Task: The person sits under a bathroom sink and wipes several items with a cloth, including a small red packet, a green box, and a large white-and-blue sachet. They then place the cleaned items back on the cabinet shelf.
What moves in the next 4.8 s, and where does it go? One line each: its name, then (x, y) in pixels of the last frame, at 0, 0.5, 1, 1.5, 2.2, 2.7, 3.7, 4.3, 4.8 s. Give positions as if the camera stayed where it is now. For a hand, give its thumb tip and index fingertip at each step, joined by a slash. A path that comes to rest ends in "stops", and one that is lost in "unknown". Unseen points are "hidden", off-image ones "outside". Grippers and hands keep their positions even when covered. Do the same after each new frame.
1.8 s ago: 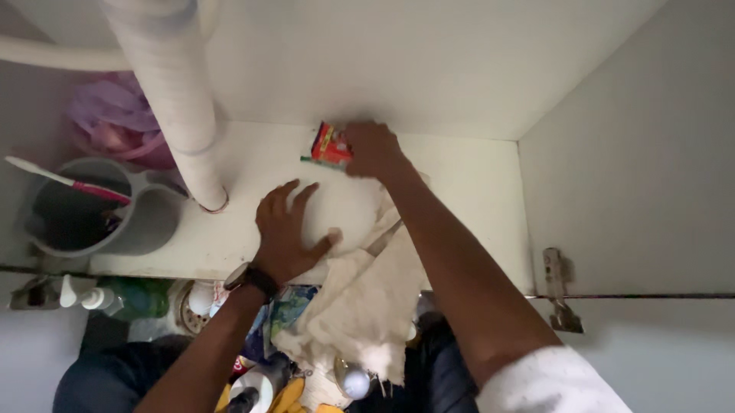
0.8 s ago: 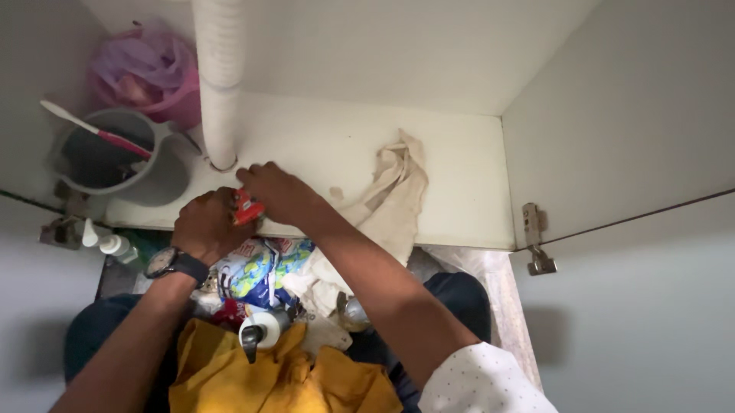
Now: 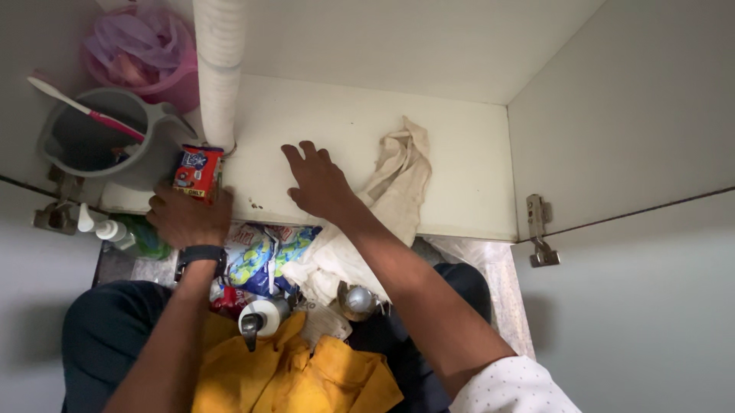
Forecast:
small red packet stacked with green box: (197, 172) (192, 180) (188, 179) (189, 180) (185, 205) stops
left hand: (224, 194)/(165, 188) (218, 205)/(166, 190) (211, 211)/(167, 184) (205, 205)/(172, 181) (247, 236)/(227, 206) (291, 309)/(289, 285) (253, 330)/(255, 279) (252, 328)/(250, 302) (229, 343)/(227, 322)
right hand: (293, 195)/(286, 147) (258, 182)/(252, 146) (204, 201)/(215, 153) (190, 193)/(204, 171) (231, 200)/(231, 197) (320, 283)/(317, 265) (361, 285)/(347, 275) stops

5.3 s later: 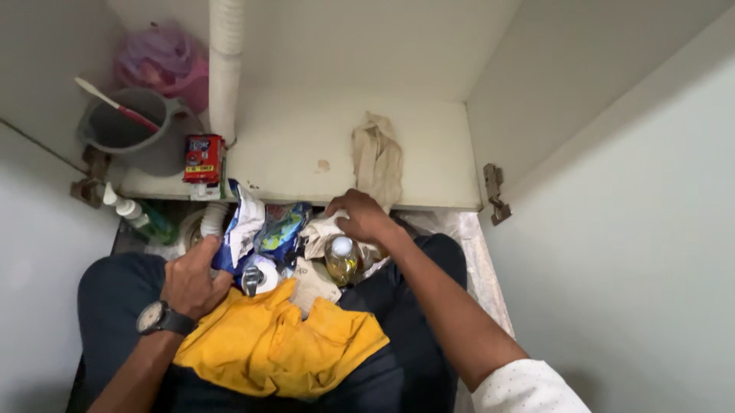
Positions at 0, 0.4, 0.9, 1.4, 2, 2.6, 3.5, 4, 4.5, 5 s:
white-and-blue Sabena sachet: (241, 226) (243, 221) (249, 197) (282, 170) (310, 191) (288, 192) (235, 195) (238, 197) (239, 187) (259, 172)
beige cloth: (374, 176) (374, 176) (374, 176) (374, 176) (374, 176) (374, 176) (362, 146) (343, 160) (290, 222) (317, 182)
left hand: (224, 264)/(218, 245) (217, 260)/(214, 242) (233, 215)/(220, 207) (258, 213)/(256, 189) (304, 235)/(295, 194) (257, 189)/(281, 186) (212, 199)/(235, 186) (213, 193)/(236, 184) (214, 189)/(234, 176) (211, 173)/(244, 159)
right hand: (339, 224)/(330, 215) (342, 225)/(333, 216) (318, 156)/(294, 165) (318, 124)/(291, 135) (310, 128)/(298, 135) (288, 130)/(275, 137) (324, 184)/(332, 160) (325, 166)/(330, 135) (260, 207)/(244, 190) (333, 197)/(310, 194)

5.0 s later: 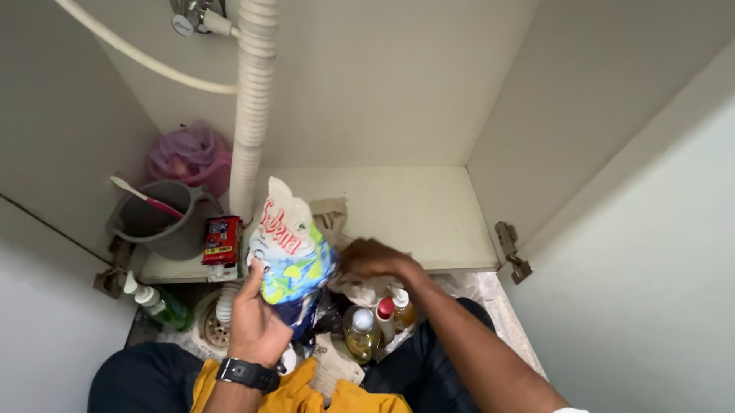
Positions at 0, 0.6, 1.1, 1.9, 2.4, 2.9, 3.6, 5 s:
white-and-blue Sabena sachet: (289, 252) (296, 241) (303, 247) (319, 262) (319, 262) (318, 213) (315, 225) (315, 247)
beige cloth: (345, 258) (356, 297) stops
left hand: (253, 258)/(279, 243) (291, 270)/(290, 252) (292, 243)/(285, 220) (294, 249)/(291, 247) (289, 241)/(290, 242) (323, 255)/(309, 228) (298, 224)/(308, 233) (304, 237)/(311, 215)
right hand: (358, 271)/(336, 270) (314, 196)/(320, 205) (304, 215)/(311, 219) (316, 239)/(317, 228) (313, 237)/(320, 234) (303, 165)/(306, 170) (325, 242)/(330, 207) (342, 218)/(327, 224)

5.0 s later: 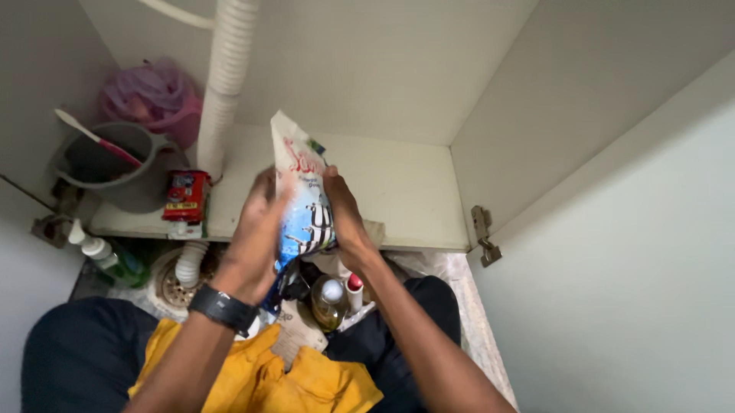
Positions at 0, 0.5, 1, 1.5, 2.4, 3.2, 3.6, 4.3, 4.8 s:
white-and-blue Sabena sachet: (301, 195) (299, 202) (315, 199) (246, 222) (233, 211) (229, 205) (213, 202) (228, 190) (222, 179)
beige cloth: (370, 237) (370, 237) (370, 237) (370, 237) (344, 193) (305, 226) (299, 218) (294, 232) (295, 159)
left hand: (292, 181)/(299, 159) (249, 177)/(310, 166) (275, 185)/(262, 153) (212, 210)/(268, 195) (186, 193)/(245, 174) (188, 187)/(241, 169) (188, 190)/(241, 168) (188, 187)/(239, 160) (196, 183)/(243, 157)
right hand: (332, 167)/(313, 174) (327, 164)/(326, 157) (344, 169)/(301, 156) (321, 184)/(338, 172) (371, 155)/(360, 155) (283, 189)/(300, 148) (313, 144)/(299, 132) (273, 181)/(273, 134) (268, 205)/(262, 157)

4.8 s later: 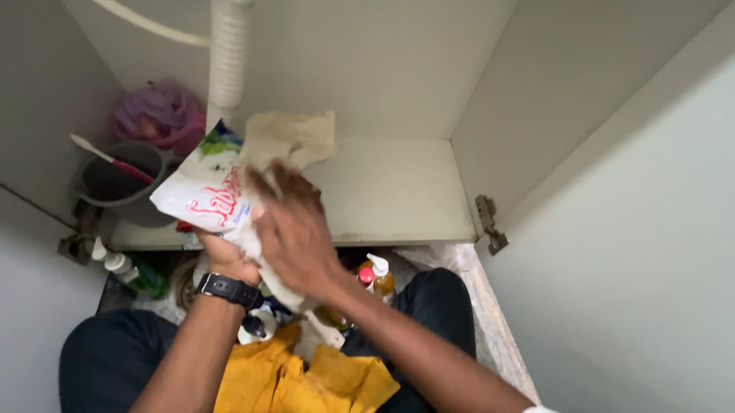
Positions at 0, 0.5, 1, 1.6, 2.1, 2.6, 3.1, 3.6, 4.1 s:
white-and-blue Sabena sachet: (218, 193) (224, 203) (224, 201) (205, 199) (211, 203) (208, 194) (203, 196) (209, 182) (206, 175)
beige cloth: (284, 166) (282, 241) (275, 238) (268, 170) (259, 256) (272, 256) (274, 244) (281, 191) (268, 168)
left hand: (192, 198)/(237, 170) (198, 193)/(250, 166) (189, 196)/(248, 166) (187, 206)/(231, 177) (184, 207)/(228, 177) (186, 204)/(234, 174) (177, 192)/(225, 169) (180, 190)/(216, 162) (188, 191)/(201, 160)
right hand: (262, 213)/(254, 167) (278, 198)/(279, 157) (276, 198)/(276, 158) (256, 230)/(247, 180) (260, 226)/(267, 178) (265, 199)/(269, 155) (267, 178)/(277, 135) (267, 214)/(270, 162) (253, 215)/(254, 160)

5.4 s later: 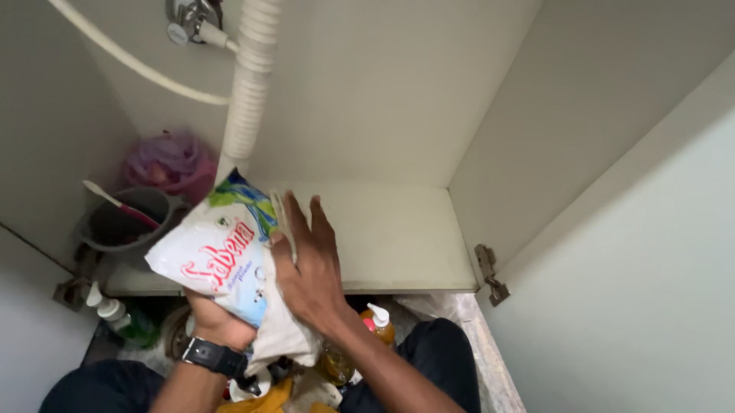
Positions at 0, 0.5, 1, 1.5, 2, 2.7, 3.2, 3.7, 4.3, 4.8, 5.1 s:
white-and-blue Sabena sachet: (222, 252) (223, 249) (219, 259) (216, 255) (227, 250) (232, 254) (209, 261) (211, 243) (214, 251) (193, 250) (227, 261)
beige cloth: (283, 307) (272, 315) (279, 323) (271, 259) (270, 329) (278, 320) (276, 275) (273, 260) (284, 285) (276, 265) (292, 291)
left hand: (186, 252)/(232, 224) (187, 256)/(225, 228) (191, 256)/(233, 229) (185, 262)/(223, 232) (191, 253)/(227, 228) (229, 251)/(252, 238) (215, 257)/(236, 225) (218, 247)/(257, 220) (223, 248)/(260, 238) (210, 247)/(247, 223) (210, 248)/(247, 238)
right hand: (278, 238)/(293, 194) (270, 257)/(287, 212) (274, 244)/(292, 199) (241, 296)/(246, 239) (264, 264)/(282, 208) (263, 255)/(274, 204) (214, 296)/(213, 232) (223, 271)/(221, 214) (236, 254)/(235, 202) (214, 291)/(200, 233) (251, 244)/(266, 188)

